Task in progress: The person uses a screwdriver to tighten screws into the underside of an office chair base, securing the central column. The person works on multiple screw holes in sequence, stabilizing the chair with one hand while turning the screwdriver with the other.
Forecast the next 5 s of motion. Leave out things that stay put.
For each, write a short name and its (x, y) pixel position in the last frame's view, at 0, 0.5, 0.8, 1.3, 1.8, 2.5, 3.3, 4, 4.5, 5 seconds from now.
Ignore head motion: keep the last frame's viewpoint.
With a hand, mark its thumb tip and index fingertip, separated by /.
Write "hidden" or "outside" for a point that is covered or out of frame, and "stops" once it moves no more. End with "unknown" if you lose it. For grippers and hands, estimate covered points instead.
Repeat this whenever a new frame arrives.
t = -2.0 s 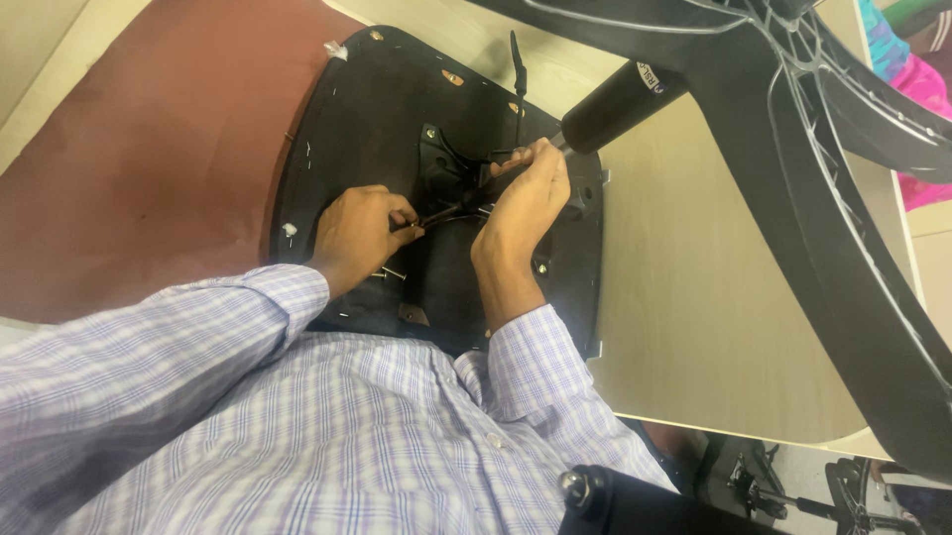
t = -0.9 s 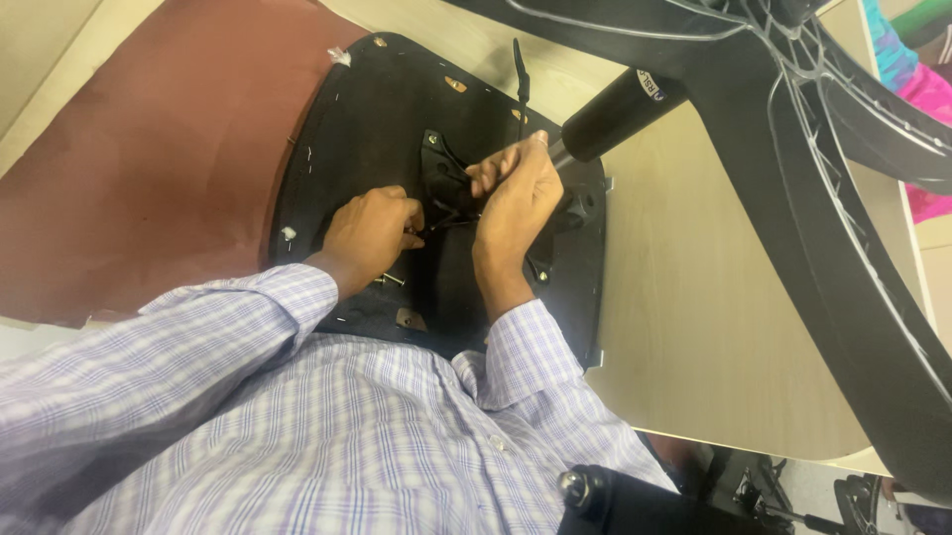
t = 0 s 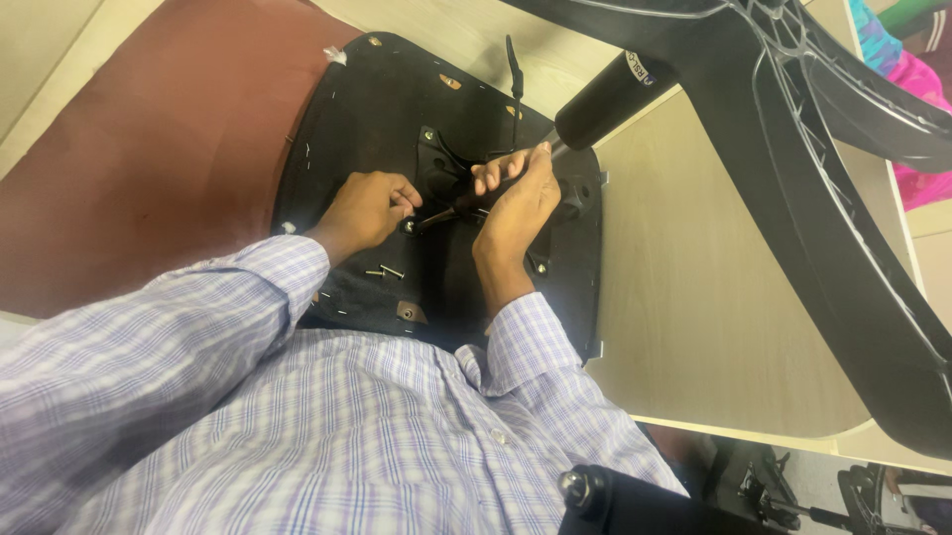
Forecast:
black-handled screwdriver: (470, 199) (461, 196) (462, 190) (462, 185) stops
left hand: (408, 210)/(413, 202) (433, 218)/(446, 215) (446, 203)/(465, 200) (437, 198)/(449, 187) (434, 202)/(435, 187) (436, 204)/(453, 189) (437, 202)/(449, 187) (448, 195)/(455, 198) (444, 202)/(463, 205) (450, 202)/(458, 199)
right hand: (550, 145)/(514, 174) (527, 130)/(504, 177) (501, 109)/(497, 168) (500, 112)/(479, 143) (471, 125)/(478, 125) (455, 147)/(465, 116) (475, 127)/(467, 137) (507, 114)/(485, 144) (492, 116)/(467, 154) (479, 119)/(471, 155)

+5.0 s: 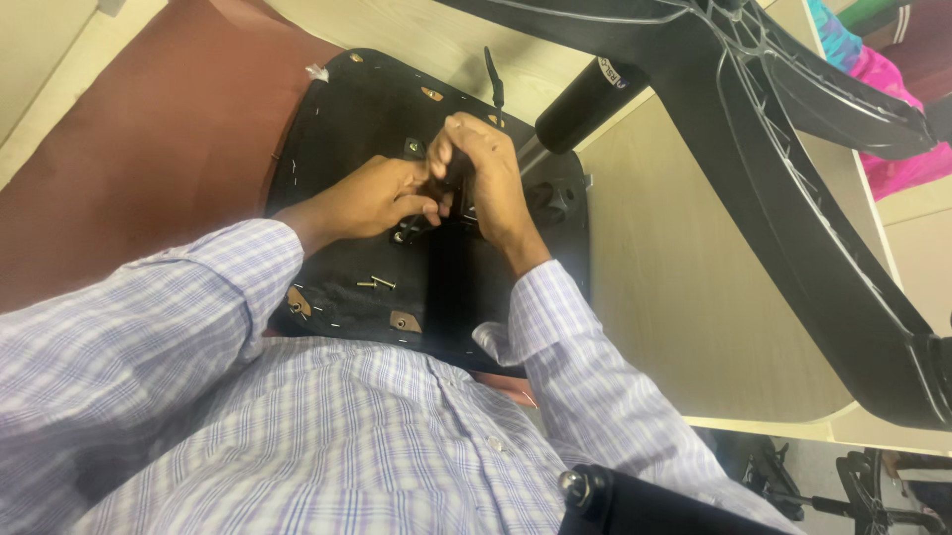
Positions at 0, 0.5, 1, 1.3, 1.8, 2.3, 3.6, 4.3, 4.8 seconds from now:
left hand: (436, 207)/(443, 203) (447, 211)/(443, 207) (450, 200)/(456, 177) (437, 206)/(419, 170) (435, 206)/(441, 210) (443, 195)/(465, 193) (442, 209)/(458, 201) (438, 208)/(453, 217) (433, 204)/(445, 200)
right hand: (460, 124)/(454, 160) (490, 115)/(494, 190) (484, 102)/(478, 169) (466, 125)/(442, 152) (479, 128)/(463, 140) (454, 151)/(456, 123) (505, 107)/(485, 171) (474, 149)/(456, 168) (491, 108)/(473, 163)

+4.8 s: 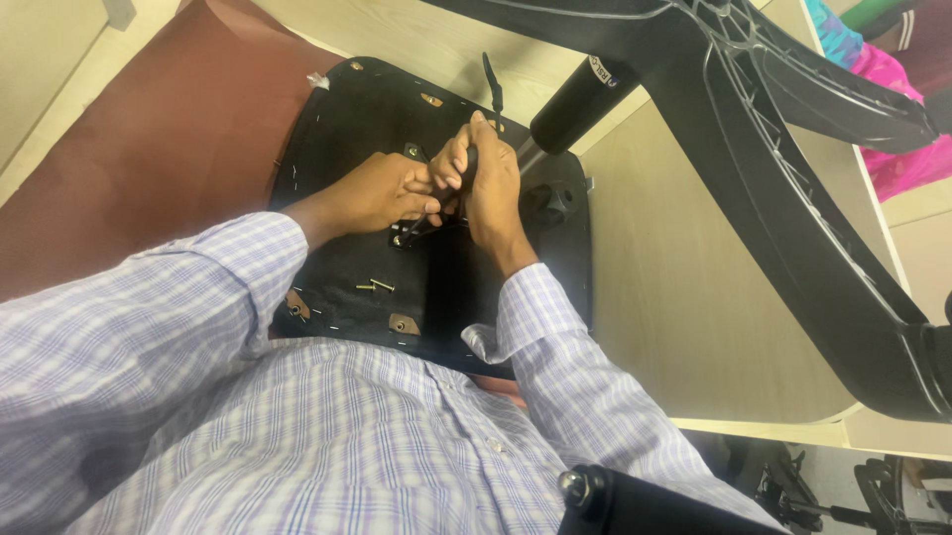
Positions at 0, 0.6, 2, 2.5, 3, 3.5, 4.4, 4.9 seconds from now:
left hand: (428, 207)/(440, 203) (436, 214)/(451, 219) (438, 222)/(450, 206) (433, 215)/(430, 217) (430, 221)/(431, 215) (449, 224)/(428, 213) (422, 216)/(432, 212) (438, 224)/(431, 195)
right hand: (480, 110)/(464, 164) (458, 137)/(476, 190) (479, 134)/(470, 192) (470, 142)/(467, 194) (472, 143)/(466, 196) (487, 129)/(500, 186) (470, 138)/(436, 171) (441, 174)/(477, 192)

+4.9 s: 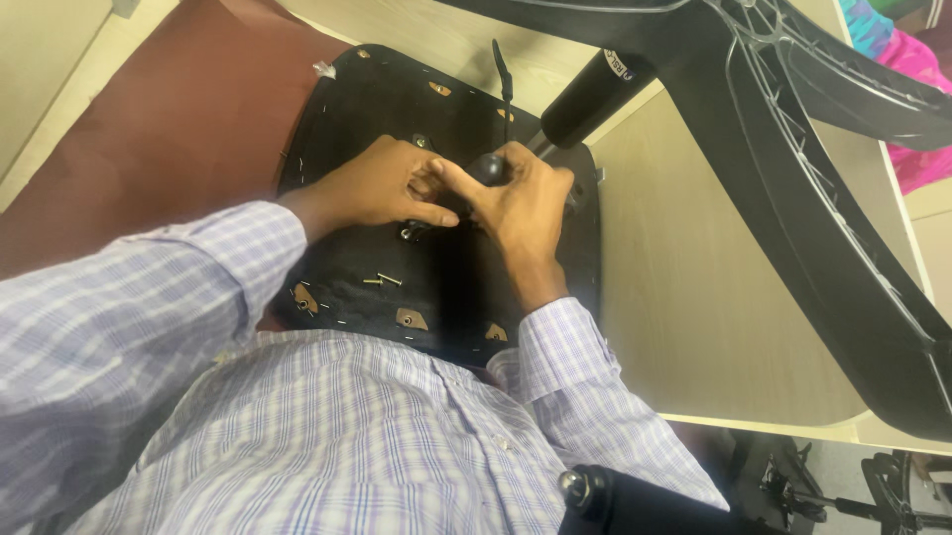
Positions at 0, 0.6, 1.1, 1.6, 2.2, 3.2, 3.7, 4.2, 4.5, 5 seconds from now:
black-handled screwdriver: (458, 195) (446, 182) (470, 201) (481, 208) (488, 219) (472, 285) (466, 289) (457, 301) (441, 306) (474, 283)
left hand: (446, 222)/(439, 191) (446, 201)/(439, 187) (411, 242)/(413, 227) (410, 236)/(406, 224) (393, 239)/(401, 236) (400, 233)/(406, 227) (389, 235)/(397, 237) (401, 231)/(404, 228) (402, 228)/(404, 227) (395, 233)/(401, 229)
right hand: (449, 172)/(486, 191) (439, 176)/(452, 145) (481, 188)/(499, 172) (499, 193)/(518, 181) (507, 209)/(525, 197) (493, 293)/(511, 293) (483, 305)/(498, 310) (472, 321)/(492, 328) (441, 330)/(449, 308) (478, 300)/(488, 279)

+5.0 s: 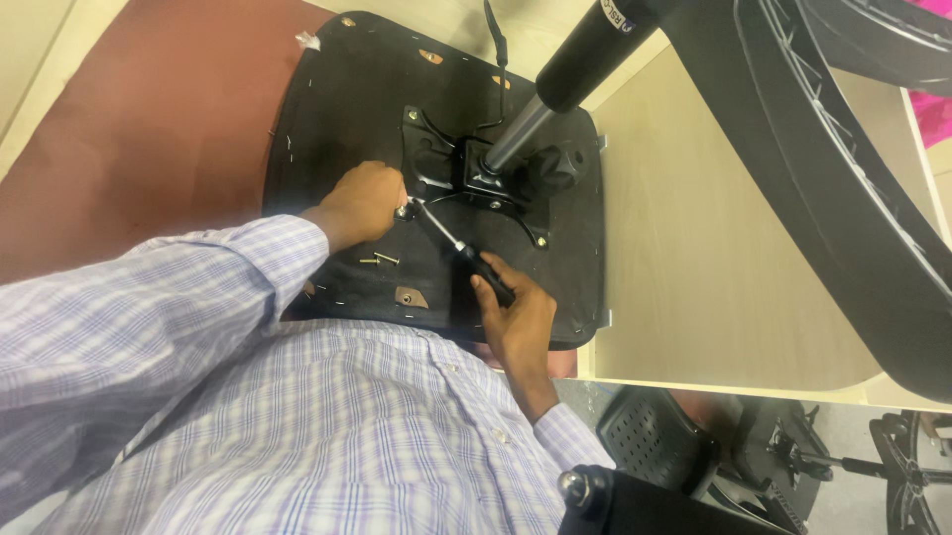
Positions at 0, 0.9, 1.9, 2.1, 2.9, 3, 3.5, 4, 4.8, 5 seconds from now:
black-handled screwdriver: (472, 259) (465, 221) (483, 190) (482, 188) (445, 128) (445, 134) (441, 134) (437, 124) (423, 130) (420, 127)
left hand: (390, 210)/(396, 206) (388, 189)/(397, 197) (394, 217)/(393, 207) (397, 216)/(392, 208) (398, 215)/(393, 197) (397, 212)/(392, 197) (395, 214)/(390, 198) (392, 190)/(388, 174) (384, 191)/(392, 188) (395, 192)/(390, 190)
right hand: (476, 276)/(486, 254) (485, 220)/(468, 209) (498, 191)/(492, 183) (498, 188)/(492, 179) (462, 56)/(455, 60) (457, 66)/(452, 70) (454, 71)/(461, 86) (458, 65)/(458, 70) (424, 72)/(424, 78) (425, 53)/(423, 60)

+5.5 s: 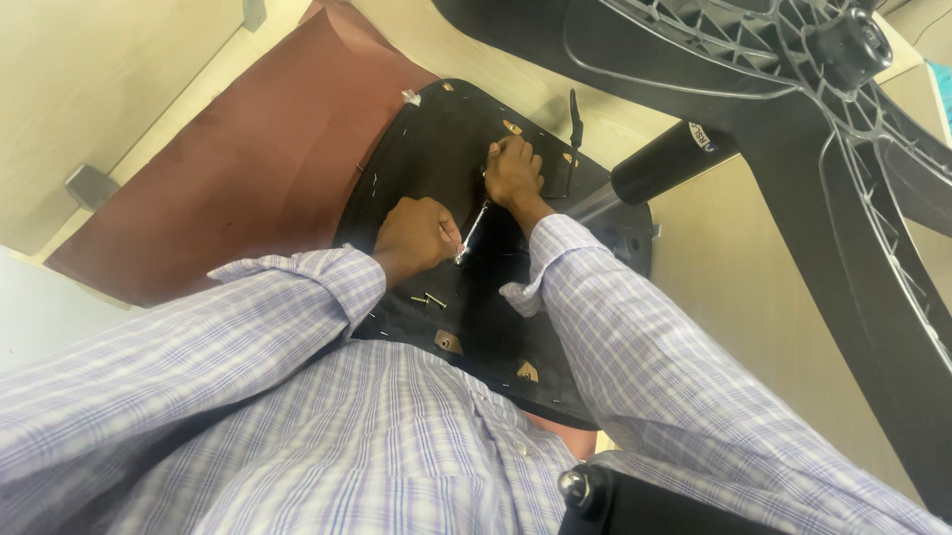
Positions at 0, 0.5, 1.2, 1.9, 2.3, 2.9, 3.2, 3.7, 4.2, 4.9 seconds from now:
black-handled screwdriver: (491, 193) (497, 188) (514, 234) (514, 251) (516, 256) (532, 268) (564, 309) (633, 363) (591, 413) hidden
left hand: (460, 247)/(459, 244) (461, 270)/(465, 262) (473, 259)/(461, 264) (459, 264)/(466, 254) (454, 255)/(460, 251) (455, 256)/(458, 246) (439, 267)/(441, 252) (464, 295)/(472, 285) (400, 220)/(413, 208) (403, 261)/(397, 232)
right hand: (492, 147)/(501, 146) (499, 160)/(513, 158) (527, 177)/(535, 158) (537, 203)/(545, 184) (541, 208)/(550, 191) (544, 232)/(582, 215) (590, 293)/(616, 304) (673, 363)/(684, 372) (640, 389)/(628, 393) (586, 372)/(619, 402)

